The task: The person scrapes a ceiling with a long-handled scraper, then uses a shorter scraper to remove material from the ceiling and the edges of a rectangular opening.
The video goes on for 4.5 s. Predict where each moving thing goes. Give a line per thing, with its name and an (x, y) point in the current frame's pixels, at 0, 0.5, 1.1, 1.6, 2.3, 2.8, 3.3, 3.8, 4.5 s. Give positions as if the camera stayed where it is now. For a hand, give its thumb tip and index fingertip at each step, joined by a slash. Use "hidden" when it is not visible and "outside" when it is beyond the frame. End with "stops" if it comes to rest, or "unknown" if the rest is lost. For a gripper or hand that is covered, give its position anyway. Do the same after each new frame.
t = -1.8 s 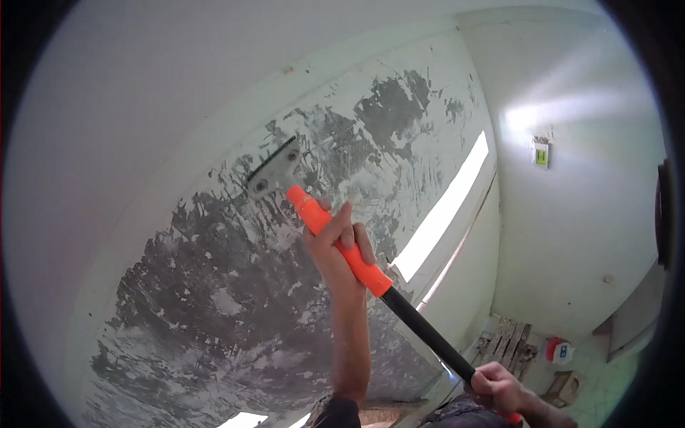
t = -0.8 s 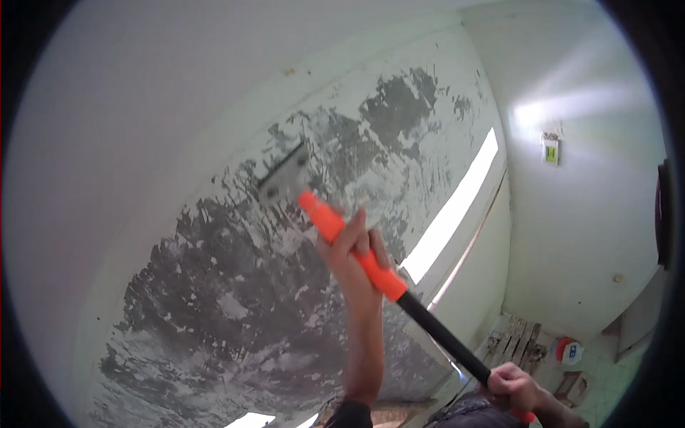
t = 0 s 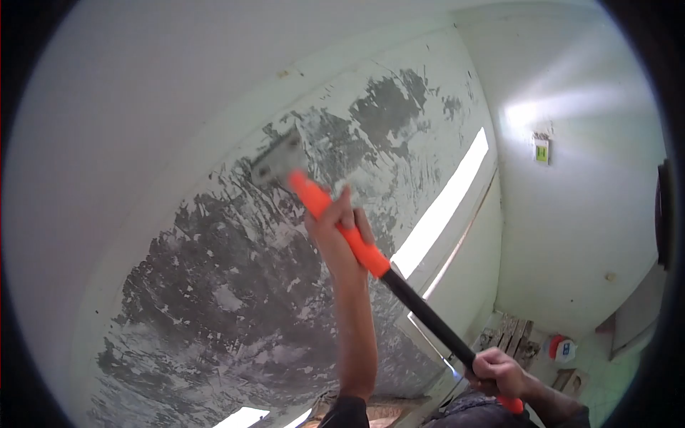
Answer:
long-handled orange and black scraper: (378, 265) (399, 259) (437, 224) (435, 214) (431, 192) (434, 171) (435, 175) (423, 184) (408, 199)
left hand: (345, 191)/(330, 190) (373, 189)/(358, 189) (416, 157)/(405, 156) (411, 151)/(401, 154) (404, 131)/(391, 133) (408, 116)/(392, 115) (404, 119)/(391, 119) (397, 132)/(383, 129) (378, 135)/(361, 132)
right hand: (470, 360)/(487, 377) (482, 349)/(489, 372) (506, 321)/(506, 344) (510, 317)/(504, 339) (514, 290)/(510, 319) (519, 273)/(518, 295) (520, 270)/(524, 292) (511, 284)/(515, 304) (499, 295)/(501, 321)

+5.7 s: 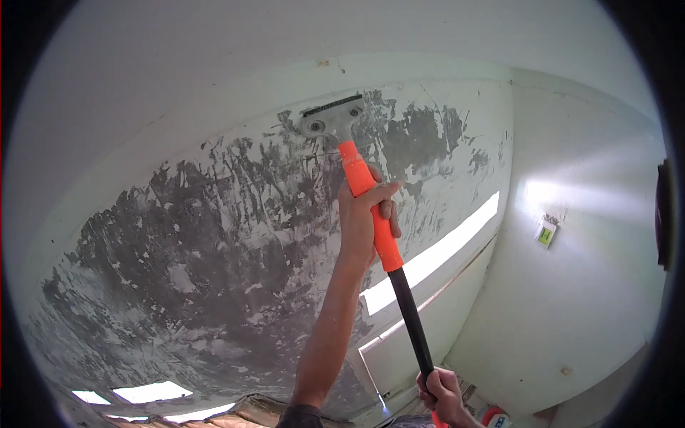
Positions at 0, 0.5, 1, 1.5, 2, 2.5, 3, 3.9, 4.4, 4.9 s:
long-handled orange and black scraper: (393, 262) (394, 262) (390, 259) (388, 253) (408, 241) (353, 283) (433, 246) (512, 339) (507, 355) (474, 338)
left hand: (395, 183)/(380, 177) (398, 183)/(381, 178) (397, 185)/(383, 181) (395, 173)/(380, 170) (416, 168)/(402, 168) (344, 199)/(331, 200) (442, 183)/(427, 182) outside outside outside
right hand: (433, 369)/(425, 387) (434, 364)/(425, 384) (426, 366)/(420, 386) (428, 363)/(418, 385) (434, 352)/(421, 373) (411, 377)/(404, 384) (451, 350)/(441, 369) (476, 393)/(478, 404) (472, 411)/(471, 420) (460, 390)/(459, 403)

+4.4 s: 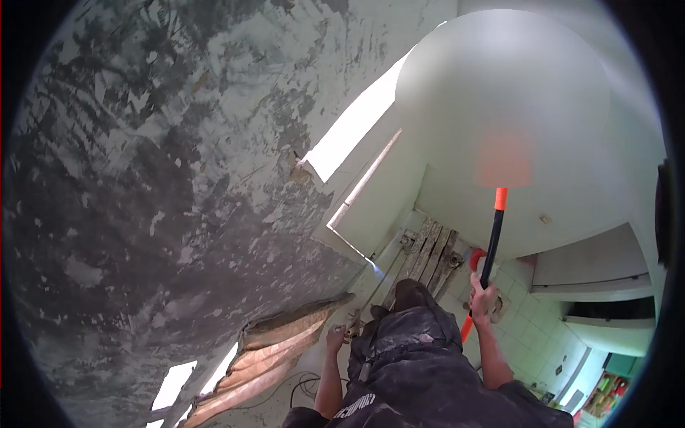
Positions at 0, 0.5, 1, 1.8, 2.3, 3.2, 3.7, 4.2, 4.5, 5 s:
long-handled orange and black scraper: (500, 205) (457, 186) (414, 155) (435, 130) (431, 149) (423, 144) (421, 132) (420, 76) (419, 64) (433, 48)
left hand: (345, 325)/(343, 326) (346, 324)/(343, 329) (402, 183)/(411, 176) (415, 56)/(420, 69) (406, 78)/(411, 88) (401, 65)/(404, 81) (398, 50)/(401, 67) outside/(394, 10) outside outside
right hand: (476, 274)/(478, 285) (459, 252)/(461, 268) (456, 209)/(449, 233) (484, 201)/(489, 226) (480, 213)/(489, 232) (471, 226)/(483, 242) (470, 214)/(480, 235) (480, 190)/(476, 219) (491, 201)/(480, 227) (515, 234)/(506, 257)

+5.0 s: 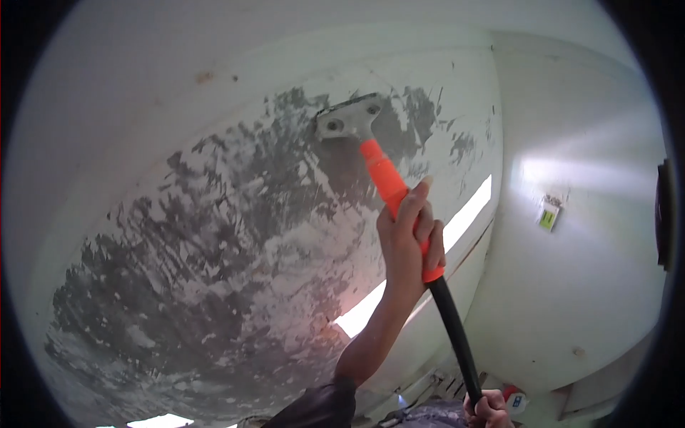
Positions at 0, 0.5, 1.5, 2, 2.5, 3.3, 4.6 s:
long-handled orange and black scraper: (432, 273) (443, 293) (433, 269) (437, 254) (443, 237) (431, 261) (430, 245)
left hand: (420, 191)/(421, 216) (418, 225)/(420, 239) (403, 185)/(410, 194) (416, 163)/(420, 187) (427, 157)/(427, 187) (411, 165)/(412, 182) (414, 147)/(415, 179)
right hand: (484, 409)/(475, 425) (513, 381)/(504, 401) (503, 380)/(499, 397) (502, 381)/(490, 398) (504, 369)/(492, 391) (499, 389)/(487, 409) (491, 374)/(478, 391)

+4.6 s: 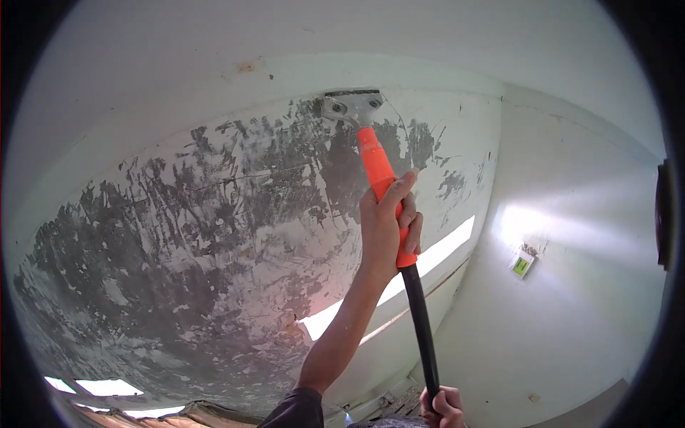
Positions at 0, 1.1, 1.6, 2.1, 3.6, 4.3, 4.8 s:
long-handled orange and black scraper: (406, 259) (418, 303) hidden hidden (436, 267) (429, 272) (419, 289)
left hand: (409, 173)/(403, 200) (434, 289)/(431, 286) unknown
right hand: (444, 389)/(429, 405) (445, 405)/(433, 418) unknown

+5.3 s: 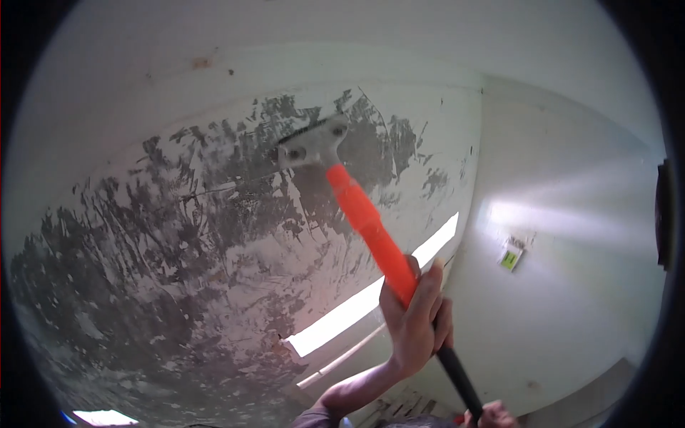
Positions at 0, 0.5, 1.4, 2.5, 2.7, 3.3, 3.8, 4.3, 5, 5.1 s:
long-handled orange and black scraper: (412, 300) (399, 311) (380, 289) (430, 256) (450, 235) (467, 247) (465, 249) (461, 259) (465, 234) (462, 251)
left hand: (437, 265)/(421, 271) (429, 278)/(418, 282) (410, 271)/(404, 257) (460, 236)/(448, 235) (475, 223)/(461, 224) (458, 175)/(442, 178) (459, 177)/(447, 176) (460, 189)/(447, 189) (460, 171)/(449, 168) (460, 177)/(449, 175)
right hand: (485, 406)/(475, 426) (478, 417)/outside (453, 421)/outside (468, 395)/(462, 416) (485, 374)/(478, 398) (517, 345)/(509, 369) (503, 352)/(506, 371) (493, 357)/(494, 374) (502, 347)/(503, 366) (501, 353)/(501, 370)

